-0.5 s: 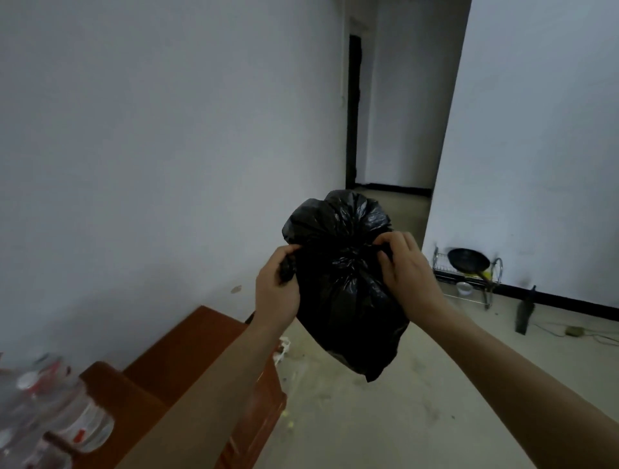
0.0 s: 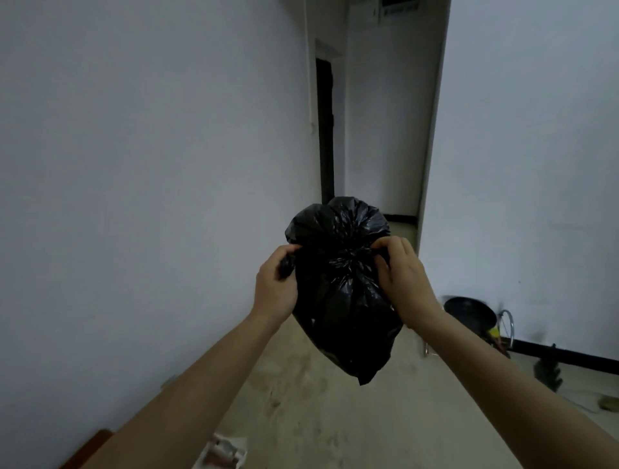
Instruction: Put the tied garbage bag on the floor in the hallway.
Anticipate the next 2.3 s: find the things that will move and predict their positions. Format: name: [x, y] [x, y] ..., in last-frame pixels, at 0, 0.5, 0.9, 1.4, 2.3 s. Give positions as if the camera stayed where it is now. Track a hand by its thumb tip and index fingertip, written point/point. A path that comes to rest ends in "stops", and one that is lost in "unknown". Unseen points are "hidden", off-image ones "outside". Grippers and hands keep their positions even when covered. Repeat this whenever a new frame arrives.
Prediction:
tied black garbage bag: [344, 285] [329, 206] [332, 179] [337, 163] [325, 211]
left hand: [302, 259]/[308, 250] [307, 193]/[310, 188] [317, 168]/[320, 165] [325, 156]/[327, 155] [316, 209]/[318, 209]
right hand: [378, 257]/[375, 247] [347, 192]/[345, 188] [346, 170]/[345, 168] [347, 156]/[346, 154] [332, 208]/[332, 209]

